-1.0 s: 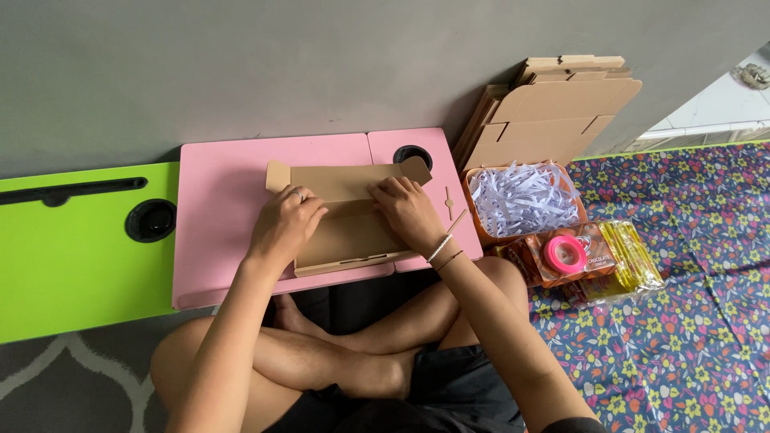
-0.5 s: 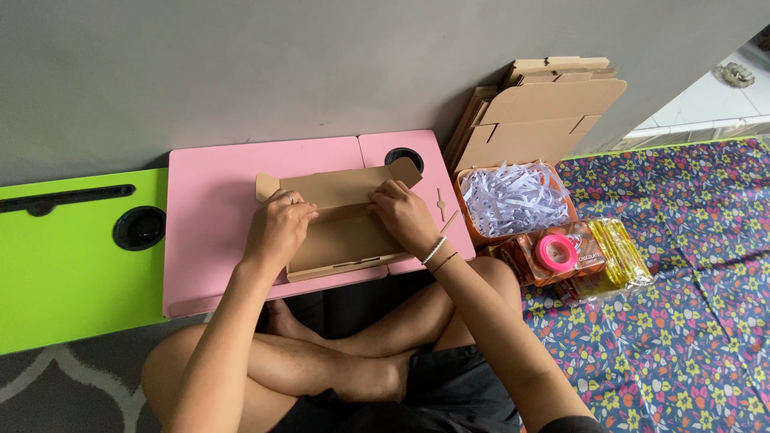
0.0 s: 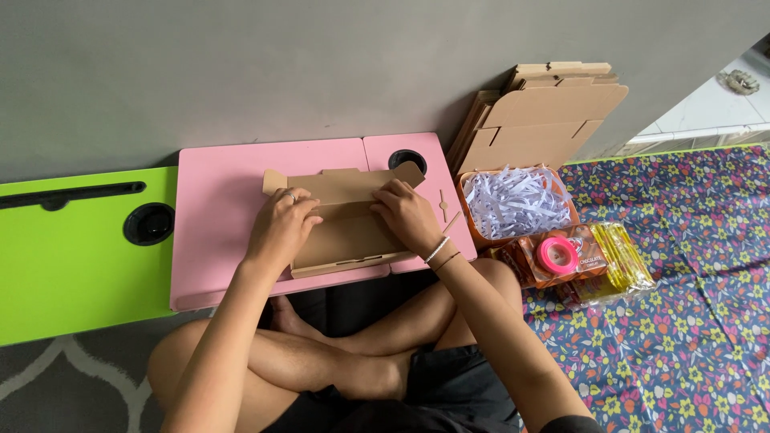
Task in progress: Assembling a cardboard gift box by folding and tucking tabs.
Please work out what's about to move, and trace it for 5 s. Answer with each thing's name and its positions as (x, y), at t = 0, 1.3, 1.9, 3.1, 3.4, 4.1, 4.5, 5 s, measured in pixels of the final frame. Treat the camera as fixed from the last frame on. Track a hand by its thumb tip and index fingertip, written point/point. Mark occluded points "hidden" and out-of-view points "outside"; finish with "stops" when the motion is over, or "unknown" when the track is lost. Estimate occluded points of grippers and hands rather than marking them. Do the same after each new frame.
left hand: (315, 217)/(316, 207) (311, 215)/(315, 200) (319, 224)/(302, 188) (288, 216)/(268, 211) (298, 223)/(289, 219) (293, 220)/(282, 219) (287, 211)/(258, 200) (285, 216)/(272, 210)
right hand: (371, 207)/(375, 199) (384, 206)/(379, 200) (395, 210)/(391, 195) (393, 226)/(396, 199) (394, 211)/(399, 196) (381, 206)/(382, 201) (386, 198)/(403, 184) (382, 195)/(383, 206)

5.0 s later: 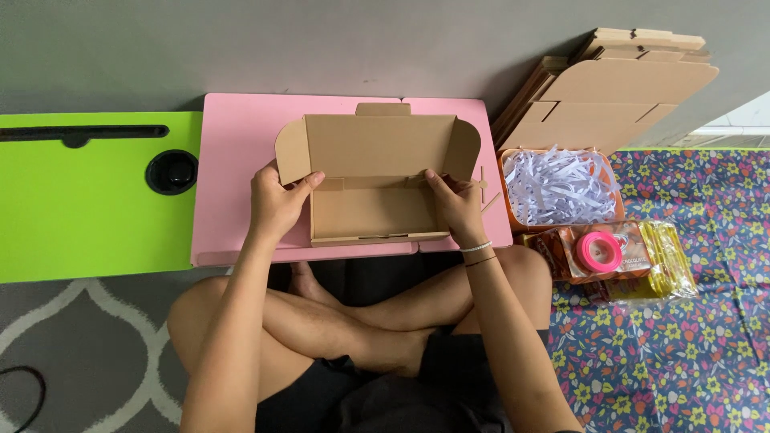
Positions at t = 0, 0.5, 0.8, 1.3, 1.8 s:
brown cardboard gift box: (378, 184) (381, 189) (378, 194) (379, 207) (380, 203)
left hand: (320, 178)/(307, 170) (323, 176)/(309, 176) (325, 183)/(312, 177) (320, 201)/(311, 180) (318, 202)/(311, 178)
right hand: (426, 167)/(425, 179) (452, 178)/(458, 160) (450, 187)/(455, 174) (452, 194)/(452, 170) (455, 184)/(485, 157)

